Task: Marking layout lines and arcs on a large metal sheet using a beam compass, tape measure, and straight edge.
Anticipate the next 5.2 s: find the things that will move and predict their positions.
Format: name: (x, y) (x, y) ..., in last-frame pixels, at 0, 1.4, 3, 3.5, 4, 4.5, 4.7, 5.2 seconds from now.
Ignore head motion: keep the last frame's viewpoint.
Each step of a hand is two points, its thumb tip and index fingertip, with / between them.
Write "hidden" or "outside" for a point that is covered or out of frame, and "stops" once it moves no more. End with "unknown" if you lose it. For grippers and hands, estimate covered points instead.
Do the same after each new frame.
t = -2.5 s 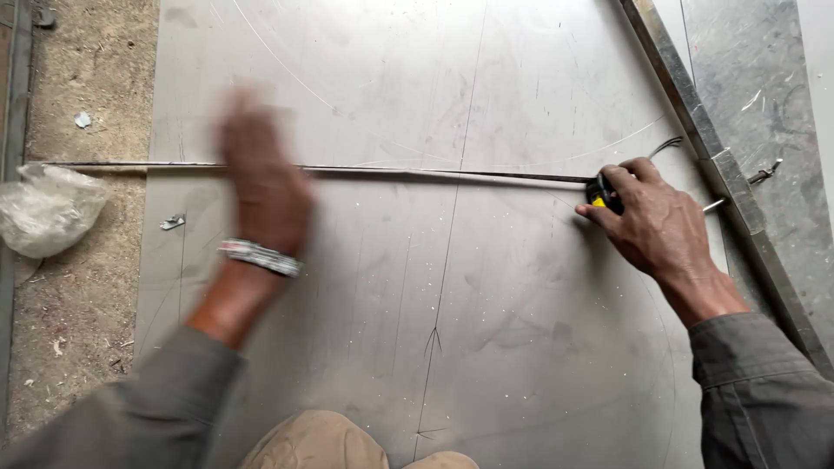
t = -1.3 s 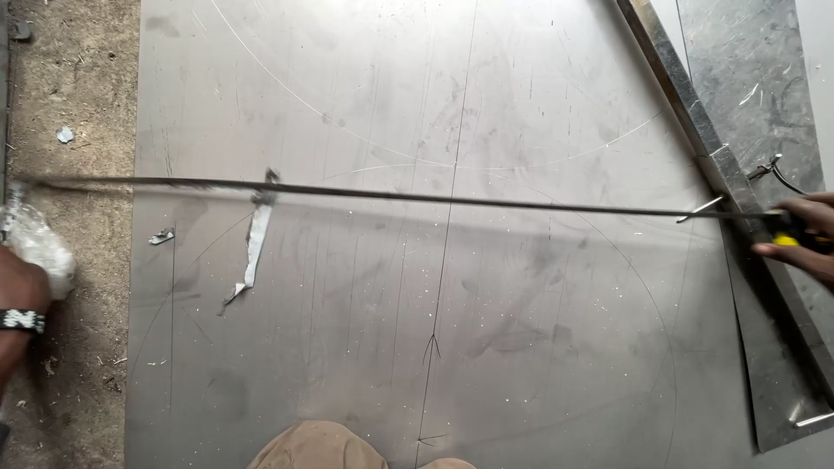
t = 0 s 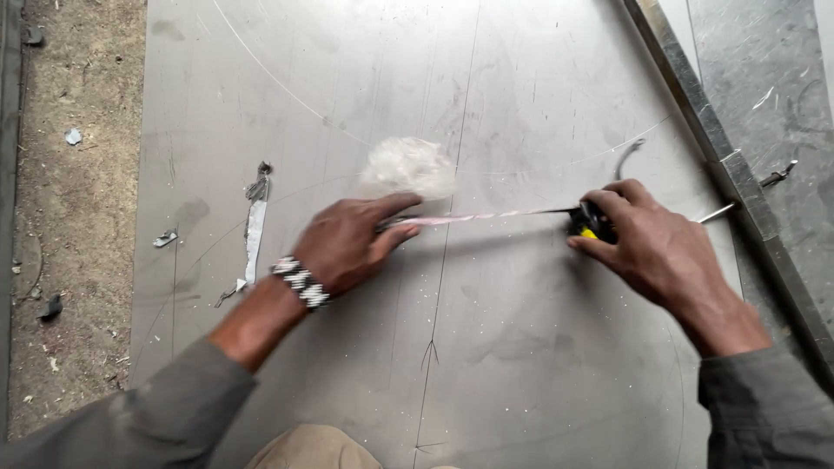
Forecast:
black and yellow tape measure: (590, 221) (559, 221) (651, 157) (610, 134) (518, 137) (524, 152) (629, 179) (676, 187)
crumpled clear plastic bag: (407, 171) (125, 53) stops
metal beam compass: (736, 180) (736, 180) (733, 184) (743, 191) (743, 191) (743, 191) (745, 182) (790, 385)
left hand: (422, 233)/(428, 212) (223, 190)/(219, 217) (268, 236)/(293, 219) unknown
right hand: (560, 247)/(578, 207) (539, 238)/(563, 203) (618, 184)/(636, 144) (586, 154)/(604, 114) (507, 132)/(498, 138) (497, 171)/(500, 128) (609, 194)/(607, 149) (667, 200)/(674, 160)

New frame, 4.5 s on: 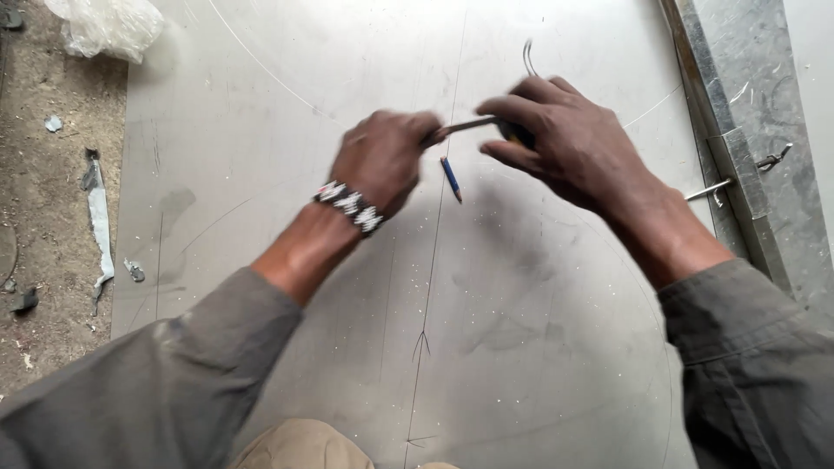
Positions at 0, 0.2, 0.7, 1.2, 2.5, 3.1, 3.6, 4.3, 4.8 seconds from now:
black and yellow tape measure: (516, 130) (619, 158) (664, 166) (637, 162) (636, 185) (478, 147) (480, 147) (497, 143) (491, 145)
blue pencil: (451, 179) (451, 179) (451, 179) (451, 179) (551, 128) (561, 124) (550, 115) (570, 139) (548, 140)
metal beam compass: (735, 169) (731, 156) (777, 361) (777, 361) hidden hidden hidden hidden hidden
left hand: (409, 137)/(424, 142) (310, 176)/(310, 183) (164, 178)/(168, 203) (280, 177)/(275, 142) (436, 144)/(436, 140) (432, 140)/(431, 144) stops
right hand: (490, 149)/(492, 107) (599, 176)/(596, 134) (654, 185)/(661, 146) (630, 170)/(636, 150) (563, 142)/(565, 134) (577, 138)/(577, 134) (568, 133)/(566, 124) (594, 131)/(581, 143) (562, 132)/(557, 143)

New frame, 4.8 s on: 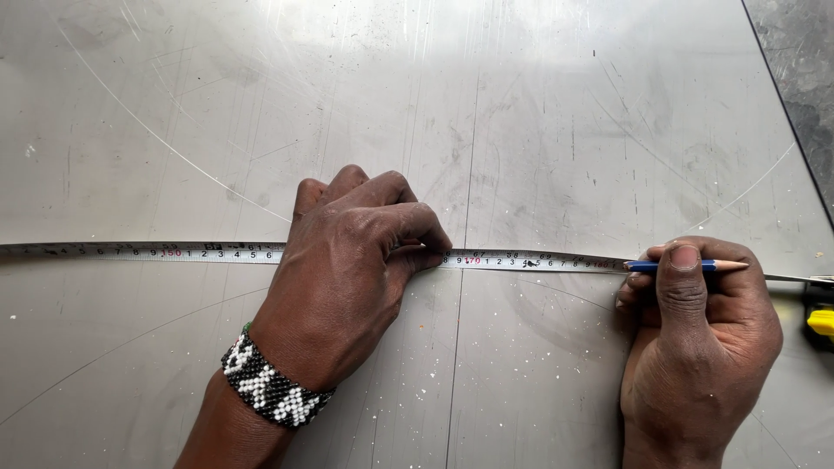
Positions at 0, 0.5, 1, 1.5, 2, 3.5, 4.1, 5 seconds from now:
black and yellow tape measure: (547, 262) (545, 256) (549, 250) (535, 251) (528, 253) (542, 255) (528, 258) (491, 260)
blue pencil: (685, 266) (753, 227) (739, 199) (742, 212) (717, 211) (732, 216) (646, 244) (586, 261)
left hand: (429, 250)/(441, 267) (427, 251)/(439, 264) (428, 251)/(437, 262) (418, 248)/(440, 261) (414, 250)/(439, 262) (444, 256)/(463, 254) (443, 255)/(464, 257) (411, 250)/(441, 261)
right hand: (686, 241)/(669, 257) (781, 211)/(733, 214) (755, 177)/(707, 194) (765, 190)/(715, 205) (729, 186)/(690, 203) (744, 192)/(705, 208) (633, 220)/(620, 239) (572, 245)/(550, 259)

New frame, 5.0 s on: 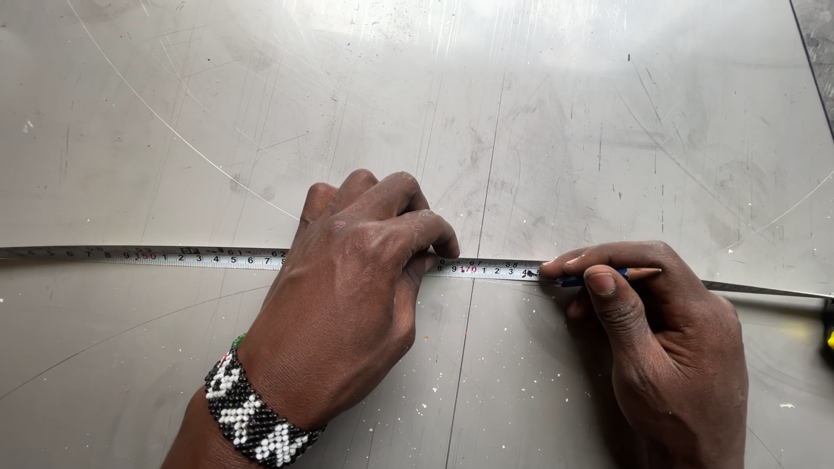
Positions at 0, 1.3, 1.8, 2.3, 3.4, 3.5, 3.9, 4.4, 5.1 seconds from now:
black and yellow tape measure: (508, 270) (505, 270) (510, 272) (541, 269) (511, 273) stops
blue pencil: (607, 276) (612, 276) (616, 278) (684, 288) (592, 294) stops
left hand: (423, 253)/(454, 267) (452, 262)/(459, 269) stops
right hand: (598, 260)/(571, 273) (601, 256)/(571, 278) (605, 260)/(574, 279) (691, 280)/(641, 281) (578, 291)/(554, 288) (576, 292)/(552, 287) (578, 292)/(550, 288) stops

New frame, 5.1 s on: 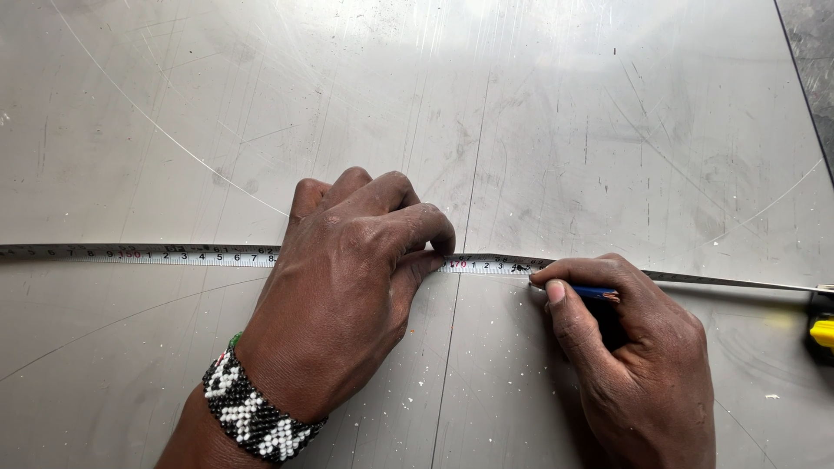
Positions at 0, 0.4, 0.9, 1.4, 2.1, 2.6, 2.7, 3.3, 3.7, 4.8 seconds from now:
black and yellow tape measure: (495, 263) (495, 264) (504, 264) (511, 272) (517, 271) (516, 273) (516, 274) (521, 276) (519, 276) (508, 274)
blue pencil: (576, 289) (581, 292) (727, 268) (707, 282) (707, 281) (706, 287) (706, 292) (713, 294) (628, 312) (591, 304)
left hand: (436, 251)/(445, 260) (436, 251)/(445, 260) (429, 252)/(447, 262) (417, 251)/(454, 252) (421, 246)/(455, 251) (421, 245)/(457, 250) (426, 244)/(455, 251) (429, 260)/(471, 254) (431, 253)/(469, 258) (434, 254)/(471, 261)
right hand: (560, 284)/(535, 284) (570, 285)/(544, 289) (666, 277)/(675, 252) (660, 294)/(656, 282) (660, 298)/(658, 286) (659, 302)/(656, 291) (658, 304)/(653, 292) (656, 307)/(660, 290) (612, 305)/(585, 270) (582, 295)/(558, 292)

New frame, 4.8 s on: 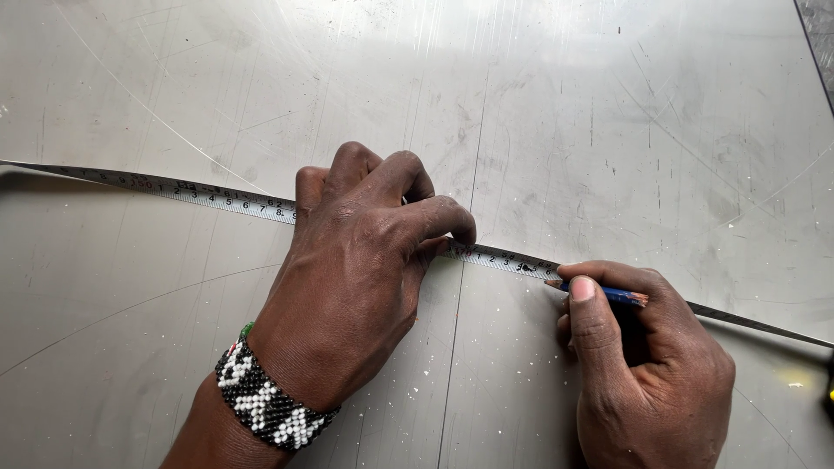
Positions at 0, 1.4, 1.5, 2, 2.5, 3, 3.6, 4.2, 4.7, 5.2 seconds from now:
black and yellow tape measure: (511, 262) (505, 262) (505, 263) (507, 264) (508, 264) (515, 264) outside outside outside outside
blue pencil: (597, 290) (581, 296) (581, 294) (581, 300) (581, 297) (601, 292) outside outside outside outside
left hand: (434, 243)/(472, 249) (433, 244)/(470, 250) (433, 241)/(471, 251) (434, 243)/(471, 248) (437, 243)/(470, 249) (444, 242)/(471, 247) (462, 244)/(480, 244) (388, 231)/(435, 266) (224, 430)/(264, 422) unknown
right hand: (587, 282)/(563, 280) (569, 287)/(546, 287) (570, 287)/(547, 284) (569, 290)/(544, 292) (568, 289)/(547, 286) (593, 279)/(564, 281) outside/(819, 338) outside (826, 400)/outside (734, 337)/outside

